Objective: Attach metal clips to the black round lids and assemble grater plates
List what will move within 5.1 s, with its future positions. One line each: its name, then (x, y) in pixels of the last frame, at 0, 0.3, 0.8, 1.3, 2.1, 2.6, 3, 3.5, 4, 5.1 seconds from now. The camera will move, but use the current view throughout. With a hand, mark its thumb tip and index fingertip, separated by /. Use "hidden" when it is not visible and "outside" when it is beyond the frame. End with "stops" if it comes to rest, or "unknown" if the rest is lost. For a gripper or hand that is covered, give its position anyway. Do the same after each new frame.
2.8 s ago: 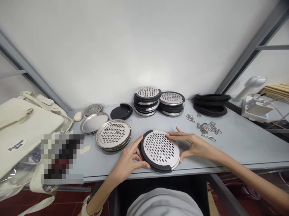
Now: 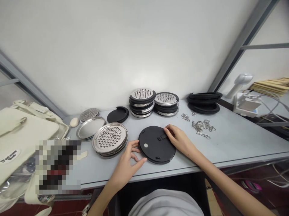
small metal clip: hidden hidden hidden hidden hidden (184, 115) (184, 115) (175, 113) (158, 139) (175, 125)
left hand: (144, 158)/(138, 142) (144, 159)/(139, 143) (142, 158)/(145, 147) (141, 157)/(145, 147) (141, 157)/(144, 146) (141, 157)/(145, 147) (141, 157)/(145, 147) (140, 157)/(144, 147) (155, 140)/(158, 140) (169, 163)/(168, 158)
right hand: (165, 128)/(164, 133) (178, 123)/(177, 127) (188, 123)/(185, 123) (186, 123)/(186, 121) (195, 120)/(197, 122) (185, 114)/(187, 116) (185, 116)/(187, 119) (179, 115)/(175, 113) (160, 143)/(159, 142) (175, 127)/(175, 131)

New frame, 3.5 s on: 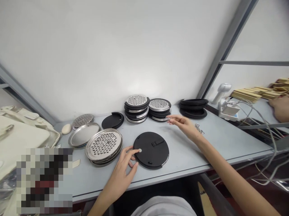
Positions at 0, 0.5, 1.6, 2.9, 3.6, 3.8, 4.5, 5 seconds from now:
black round lid with perforated metal plate: (151, 149) (153, 150) (152, 149) (146, 156) stops
small metal clip: (168, 119) (153, 144) (168, 130) (159, 142) stops
left hand: (136, 163)/(139, 152) (149, 145)/(153, 145) (163, 167)/(162, 162) (158, 149)/(156, 146) (158, 148)/(156, 145) (158, 148)/(157, 146) (157, 147)/(155, 146) (158, 147)/(156, 148)
right hand: (171, 120)/(168, 118) (154, 147)/(154, 147) (168, 132)/(168, 136) (161, 142)/(162, 146) (160, 142)/(161, 147) (159, 142)/(161, 147) (160, 142)/(163, 148) (160, 142)/(164, 149)

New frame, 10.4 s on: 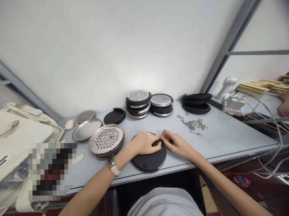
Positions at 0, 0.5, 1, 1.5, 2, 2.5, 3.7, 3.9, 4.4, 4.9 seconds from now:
right hand: (162, 138)/(164, 142) (162, 138)/(165, 143) (162, 138)/(164, 144) (161, 138)/(166, 147) (162, 138)/(165, 147) (163, 139)/(165, 146) (163, 140)/(168, 147) (162, 140)/(170, 147) stops

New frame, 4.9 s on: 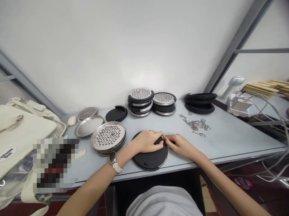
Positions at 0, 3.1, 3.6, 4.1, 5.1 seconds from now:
right hand: (164, 139)/(172, 147) (165, 139)/(169, 144) (164, 138)/(169, 144) (166, 133)/(169, 141) (166, 135)/(167, 142)

